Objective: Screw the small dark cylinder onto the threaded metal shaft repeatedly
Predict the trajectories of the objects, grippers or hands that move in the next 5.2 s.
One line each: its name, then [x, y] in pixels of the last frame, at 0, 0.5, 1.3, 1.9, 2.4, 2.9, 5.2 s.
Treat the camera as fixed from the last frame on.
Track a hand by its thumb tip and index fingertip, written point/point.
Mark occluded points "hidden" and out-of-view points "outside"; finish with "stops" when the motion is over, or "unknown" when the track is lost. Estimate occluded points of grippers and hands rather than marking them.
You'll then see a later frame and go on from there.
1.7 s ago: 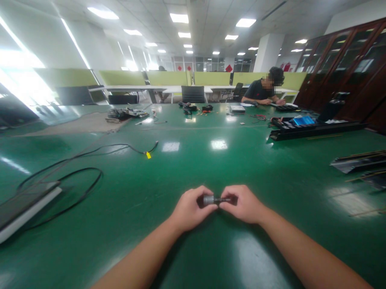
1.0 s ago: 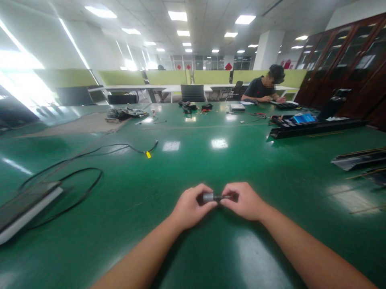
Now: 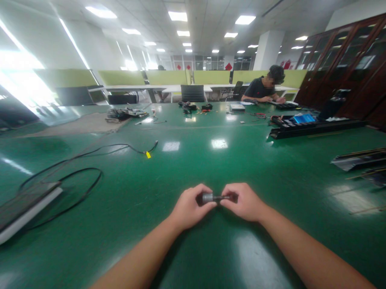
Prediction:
right hand: [223, 202]/[224, 202] [223, 202]/[224, 201] [224, 200]/[226, 200] [225, 198]/[226, 198] [226, 199]/[227, 200] [227, 199]/[228, 199] [220, 219]/[216, 212]

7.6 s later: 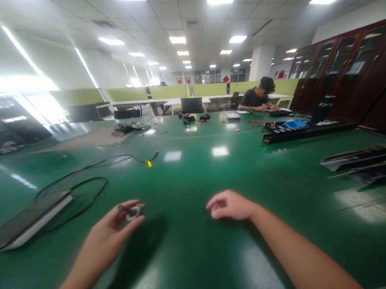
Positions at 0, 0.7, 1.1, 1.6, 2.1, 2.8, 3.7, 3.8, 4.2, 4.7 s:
right hand: [212, 219]/[207, 210] [214, 208]/[209, 198] [214, 213]/[210, 207] [213, 213]/[209, 209] [212, 211]/[209, 209] [213, 210]/[211, 209] stops

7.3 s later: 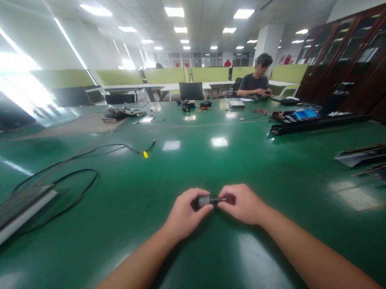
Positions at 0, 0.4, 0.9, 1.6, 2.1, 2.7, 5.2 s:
gray and black cylindrical part with threaded metal shaft: [205, 201] [204, 199] [204, 199] [203, 198] [202, 197] [202, 197] outside
left hand: [211, 206]/[209, 196] [210, 205]/[209, 196] [210, 205]/[208, 195] [208, 203]/[208, 195] [208, 202]/[207, 194] [208, 202]/[207, 194] [155, 238]/[154, 216]
right hand: [221, 205]/[220, 204] [220, 204]/[220, 203] [221, 203]/[220, 203] [222, 203]/[221, 202] [223, 201]/[222, 200] [224, 201]/[222, 199] [223, 225]/[216, 215]

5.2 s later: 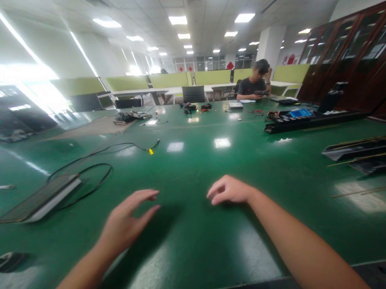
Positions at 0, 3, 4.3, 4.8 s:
gray and black cylindrical part with threaded metal shaft: [10, 261] [114, 203] [198, 183] [199, 187]
left hand: [157, 210]/[156, 194] [138, 199]/[131, 196] [201, 191]/[199, 186] [204, 196]/[201, 190]
right hand: [211, 205]/[207, 199] [214, 204]/[205, 193] [214, 190]/[207, 182] [212, 194]/[207, 191]

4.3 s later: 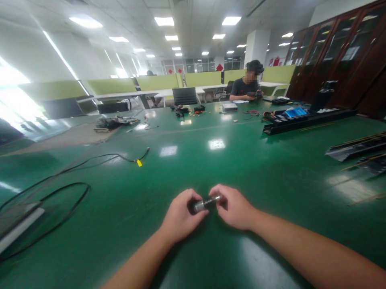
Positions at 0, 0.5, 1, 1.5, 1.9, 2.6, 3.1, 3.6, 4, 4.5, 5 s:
gray and black cylindrical part with threaded metal shaft: [201, 206] [204, 211] [205, 213] [205, 213] [206, 212] [205, 211] [205, 211] stops
left hand: [204, 211]/[200, 205] [208, 218]/[204, 209] [209, 219]/[206, 211] [210, 219]/[207, 211] [210, 219]/[206, 211] [209, 218]/[206, 209] [209, 217]/[206, 208] [208, 216]/[206, 208] [209, 215]/[205, 207] stops
right hand: [219, 208]/[210, 199] [217, 214]/[212, 211] [216, 216]/[213, 214] [217, 215]/[214, 214] [216, 215]/[215, 213] [218, 215]/[216, 213] [217, 214]/[215, 212] stops

